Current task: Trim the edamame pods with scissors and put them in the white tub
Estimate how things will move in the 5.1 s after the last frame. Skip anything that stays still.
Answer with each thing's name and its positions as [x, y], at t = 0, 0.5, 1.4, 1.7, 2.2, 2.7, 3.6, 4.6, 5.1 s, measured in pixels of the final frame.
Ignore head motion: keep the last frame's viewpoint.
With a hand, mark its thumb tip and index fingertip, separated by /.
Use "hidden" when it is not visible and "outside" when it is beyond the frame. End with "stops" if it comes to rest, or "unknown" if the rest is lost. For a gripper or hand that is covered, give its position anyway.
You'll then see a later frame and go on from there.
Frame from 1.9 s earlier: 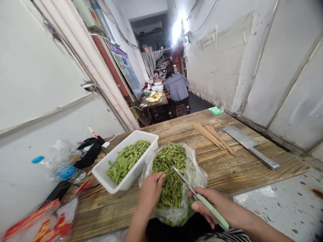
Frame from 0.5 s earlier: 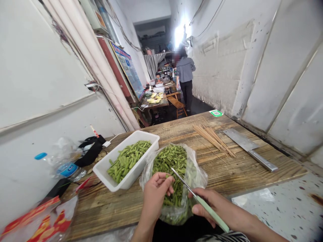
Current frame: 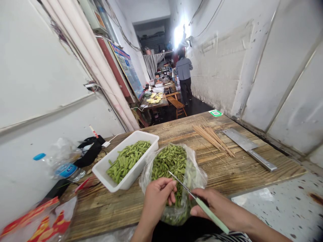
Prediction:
green-handled scissors: [196, 199] [198, 193] [198, 196] [198, 197] [200, 195] [196, 198] [196, 197] stops
green edamame pod: hidden hidden [171, 177] [172, 178] [171, 174] [173, 185] hidden hidden hidden
left hand: [178, 180]/[177, 189] [139, 164]/[136, 156] [172, 178]/[175, 177] [173, 179]/[175, 178] [169, 173]/[168, 173] [174, 179]/[175, 181] [161, 174]/[161, 178] [176, 181]/[174, 184] [172, 176]/[170, 177]
right hand: [190, 213]/[194, 208] [192, 201]/[192, 200] [193, 210]/[196, 208] [192, 211]/[192, 207] [193, 204]/[192, 203] [192, 213]/[192, 207] [191, 207]/[191, 205] [192, 208]/[191, 208] [192, 205]/[192, 205]

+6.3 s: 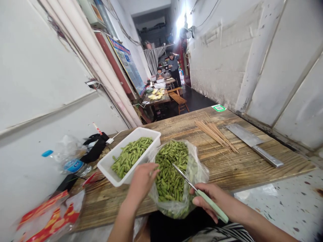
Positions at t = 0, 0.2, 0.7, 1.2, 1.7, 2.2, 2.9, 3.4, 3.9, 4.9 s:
green edamame pod: hidden hidden hidden [172, 169] [175, 176] [172, 177] [177, 180] [149, 165] hidden hidden
left hand: [154, 168]/[155, 167] [168, 178]/[165, 180] [162, 169]/[164, 169] [173, 173]/[170, 170] [177, 177]/[175, 174] [176, 176]/[174, 173] [182, 184]/[184, 187] [151, 170]/[152, 168] [157, 175]/[163, 179] [177, 175]/[175, 174]
right hand: [191, 200]/[192, 199] [193, 202]/[193, 200] [193, 205]/[193, 202] [195, 202]/[193, 202] [194, 201]/[194, 202] [194, 202]/[194, 202] [195, 207]/[194, 204] [193, 201]/[193, 200] [194, 201]/[192, 199] [192, 206]/[194, 203]

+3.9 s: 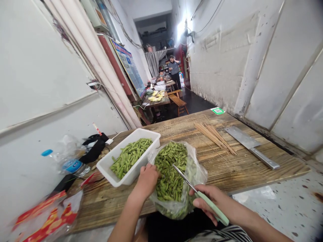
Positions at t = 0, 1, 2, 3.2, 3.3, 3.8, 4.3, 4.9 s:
left hand: [157, 175]/[162, 180] [177, 175]/[174, 174] [174, 174]/[171, 171] [176, 178]/[176, 185] [177, 178]/[177, 186] [135, 162]/[133, 159] [167, 192]/[168, 184] [163, 171]/[163, 169]
right hand: [192, 200]/[190, 199] [191, 205]/[193, 203] [190, 201]/[191, 201] [192, 207]/[190, 203] [190, 205]/[190, 203] [191, 202]/[191, 200] [190, 204]/[190, 202] [193, 200]/[193, 207]

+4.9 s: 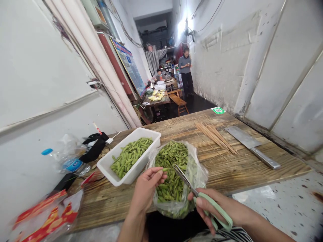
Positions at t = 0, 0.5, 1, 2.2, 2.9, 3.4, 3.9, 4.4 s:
green edamame pod: [165, 170] [174, 175] [165, 173] [156, 170] hidden hidden hidden hidden
left hand: [163, 170]/[164, 169] [174, 177]/[174, 179] [167, 172]/[165, 170] [155, 172]/[155, 169] [165, 185]/[168, 187] [175, 174]/[174, 172] [168, 179]/[168, 181] [170, 175]/[172, 171]
right hand: [195, 200]/[194, 207] [192, 203]/[191, 205] [191, 201]/[191, 200] [192, 206]/[196, 203] [192, 202]/[193, 199] [192, 206]/[192, 201] [192, 205]/[193, 199] [194, 204]/[194, 202]

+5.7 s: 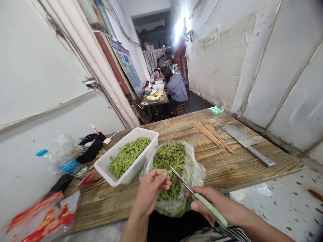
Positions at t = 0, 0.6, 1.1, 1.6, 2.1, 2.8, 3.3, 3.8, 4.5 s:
green edamame pod: [165, 173] [142, 168] hidden hidden hidden hidden hidden hidden hidden
green edamame pod: hidden hidden hidden [165, 169] [168, 172] [171, 181] [162, 168] [167, 170] [169, 173]
left hand: [169, 173]/[167, 173] [146, 164]/[144, 163] [172, 179]/[175, 177] [169, 173]/[168, 170] [170, 173]/[170, 180] [173, 176]/[172, 188] [166, 170]/[166, 168] [165, 169]/[164, 169] [170, 172]/[167, 174]
right hand: [191, 204]/[190, 204] [189, 199]/[190, 199] [189, 198]/[190, 197] [191, 201]/[190, 199] [189, 203]/[187, 199] [189, 205]/[193, 204] [190, 199]/[190, 197] [189, 200]/[188, 198] [186, 198]/[189, 202]

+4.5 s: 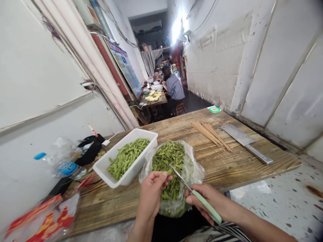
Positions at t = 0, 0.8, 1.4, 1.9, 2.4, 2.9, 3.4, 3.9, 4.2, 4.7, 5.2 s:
green edamame pod: hidden hidden [168, 171] [167, 173] [168, 172] [141, 165] hidden hidden hidden hidden hidden
left hand: [169, 172]/[166, 175] [169, 179]/[169, 181] [170, 172]/[170, 170] [171, 171]/[169, 171] [168, 171]/[165, 174] [142, 165]/[137, 167] [131, 161]/[130, 164] [165, 169]/[167, 173] [165, 173]/[165, 174] [169, 173]/[170, 174] [172, 174]/[173, 178]
right hand: [186, 198]/[188, 202] [189, 197]/[188, 196] [187, 202]/[189, 201] [187, 200]/[191, 199] [187, 199]/[187, 199] [187, 193]/[188, 195] [189, 195]/[188, 196] [188, 196]/[187, 197] [188, 198]/[188, 198] [189, 200]/[190, 203] [187, 204]/[188, 202]

